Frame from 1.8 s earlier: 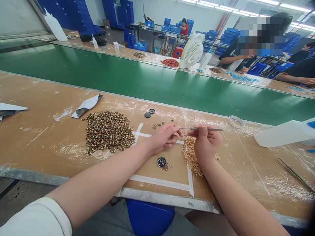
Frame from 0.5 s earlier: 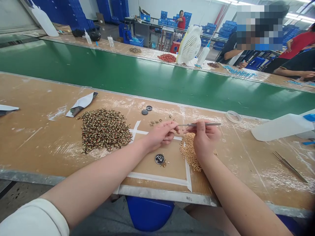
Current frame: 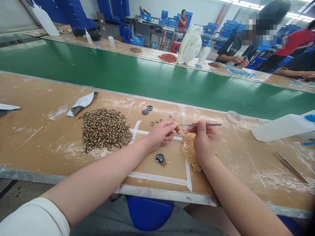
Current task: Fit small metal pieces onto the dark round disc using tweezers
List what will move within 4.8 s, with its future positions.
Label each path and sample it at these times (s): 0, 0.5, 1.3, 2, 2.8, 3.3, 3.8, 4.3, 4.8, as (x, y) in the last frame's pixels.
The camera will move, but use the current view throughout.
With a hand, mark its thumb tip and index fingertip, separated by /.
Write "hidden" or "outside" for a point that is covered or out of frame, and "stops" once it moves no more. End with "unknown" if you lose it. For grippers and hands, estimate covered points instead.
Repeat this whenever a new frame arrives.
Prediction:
metal tweezers: (200, 125) (195, 123) (197, 123) (197, 123) (197, 138) (202, 130) (195, 126) (177, 138) (172, 146)
left hand: (179, 124)/(178, 131) (180, 124)/(178, 131) (176, 121)/(177, 128) (176, 121)/(176, 129) (176, 122)/(180, 130) (177, 124)/(181, 130) (178, 126)/(182, 125) (179, 130)/(183, 127) (175, 130)/(180, 130)
right hand: (201, 121)/(195, 125) (198, 117)/(192, 124) (202, 118)/(195, 121) (199, 118)/(193, 122) (189, 136)/(188, 135) (197, 128)/(194, 129) (197, 122)/(191, 129) (175, 135)/(174, 141) (166, 147)/(169, 153)

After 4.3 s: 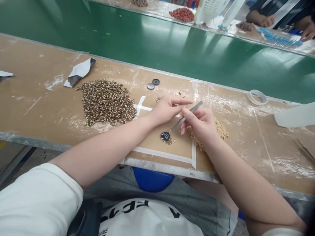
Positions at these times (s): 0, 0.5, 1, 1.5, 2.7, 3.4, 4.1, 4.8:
metal tweezers: (187, 115) (180, 123) (191, 116) (222, 97) (210, 99) (209, 99) (214, 97) (223, 93)
left hand: (189, 107)/(194, 104) (184, 107)/(190, 107) (185, 107)/(188, 106) (191, 108)/(188, 100) (188, 109)/(184, 103) (189, 110)/(186, 106) (190, 109)/(186, 105) (186, 106)/(182, 104)
right hand: (184, 111)/(183, 119) (172, 124)/(176, 131) (190, 111)/(187, 120) (225, 87)/(214, 100) (214, 89)/(204, 101) (213, 89)/(204, 103) (221, 86)/(211, 99) (237, 82)/(215, 94)

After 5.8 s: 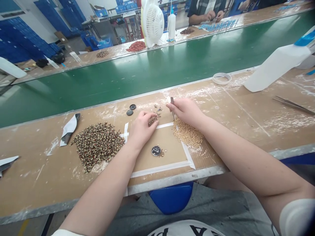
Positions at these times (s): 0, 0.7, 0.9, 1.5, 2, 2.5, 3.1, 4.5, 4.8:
metal tweezers: (173, 108) (174, 107) (177, 103) (176, 106) (173, 110) (170, 115) (159, 139) (172, 108) (172, 107)
left hand: (158, 121)/(157, 118) (162, 117)/(165, 124) (161, 117)/(163, 123) (162, 118)/(163, 123) (128, 125)/(125, 129) (124, 131)/(121, 132) (161, 122)/(159, 120) stops
right hand: (166, 105)/(174, 113) (175, 100)/(170, 111) (178, 97)/(172, 108) (177, 100)/(170, 111) (172, 104)/(168, 116) (167, 111)/(166, 122) (154, 141)/(159, 146) (173, 97)/(171, 109) (173, 97)/(171, 109)

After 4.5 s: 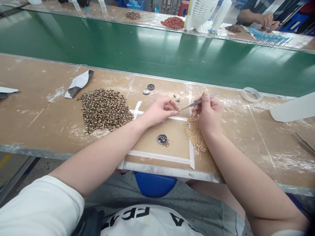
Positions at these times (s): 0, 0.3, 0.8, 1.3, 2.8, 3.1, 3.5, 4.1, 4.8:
metal tweezers: (198, 102) (198, 101) (197, 103) (198, 102) (204, 101) (205, 101) (203, 101) (202, 101) (218, 116)
left hand: (180, 113)/(176, 111) (180, 114)/(176, 111) (180, 114)/(176, 111) (179, 114)/(176, 111) (181, 108)/(180, 112) (184, 108)/(183, 115) (182, 108)/(179, 116) (182, 109)/(178, 117) (179, 109)/(172, 114)
right hand: (206, 91)/(195, 103) (207, 91)/(195, 103) (207, 92)/(194, 103) (206, 92)/(194, 105) (208, 92)/(197, 106) (213, 93)/(198, 105) (218, 89)/(200, 101) (218, 87)/(200, 100) (213, 119)/(202, 116)

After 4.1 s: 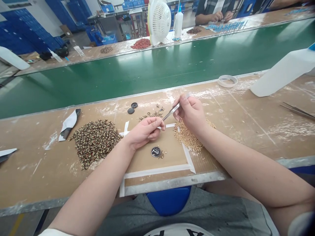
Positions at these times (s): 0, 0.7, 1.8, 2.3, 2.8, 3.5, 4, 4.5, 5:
metal tweezers: (176, 108) (184, 121) (181, 112) (176, 114) (178, 112) (164, 137) (160, 142) (181, 108) (183, 105)
small brass-colored metal piece: (162, 121) (160, 123) (155, 121) hidden hidden hidden hidden hidden hidden
left hand: (162, 120)/(163, 128) (158, 121)/(156, 127) (152, 119)/(153, 125) (109, 124)/(108, 123) (121, 111)/(119, 113) (167, 120)/(170, 120) (172, 128)/(178, 125) (174, 127)/(177, 121) (174, 124)/(172, 121)
right hand: (182, 93)/(175, 107) (180, 127)/(172, 125) (181, 110)/(173, 119) (175, 109)/(170, 119) (179, 105)/(172, 116) (157, 136)/(164, 144) (153, 144)/(161, 150) (180, 99)/(178, 115) (185, 96)/(178, 107)

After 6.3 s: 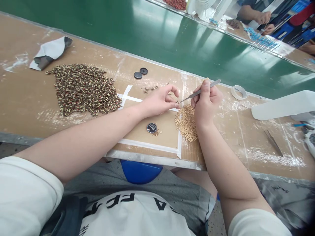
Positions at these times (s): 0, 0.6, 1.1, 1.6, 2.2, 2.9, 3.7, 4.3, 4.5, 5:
metal tweezers: (199, 91) (201, 91) (205, 87) (186, 94) (193, 135) (183, 131) (207, 123) (210, 117) (211, 117) (208, 117)
small brass-colored metal piece: (178, 102) (178, 100) (175, 98) (178, 92) (179, 98) (178, 100) (182, 109) (185, 116) stops
left hand: (179, 107)/(177, 98) (178, 104)/(176, 97) (175, 102)/(175, 98) (176, 94)/(176, 92) (179, 100)/(180, 98) (176, 103)/(178, 101) (182, 111)/(182, 109) (187, 121)/(185, 116) stops
right hand: (208, 81)/(194, 95) (210, 83)/(193, 93) (216, 77)/(198, 89) (176, 97)/(177, 99) (179, 135)/(181, 138) (173, 131)/(178, 129) (196, 118)/(201, 119) (209, 110)/(210, 114) (210, 111)/(210, 115) (207, 110)/(208, 115)

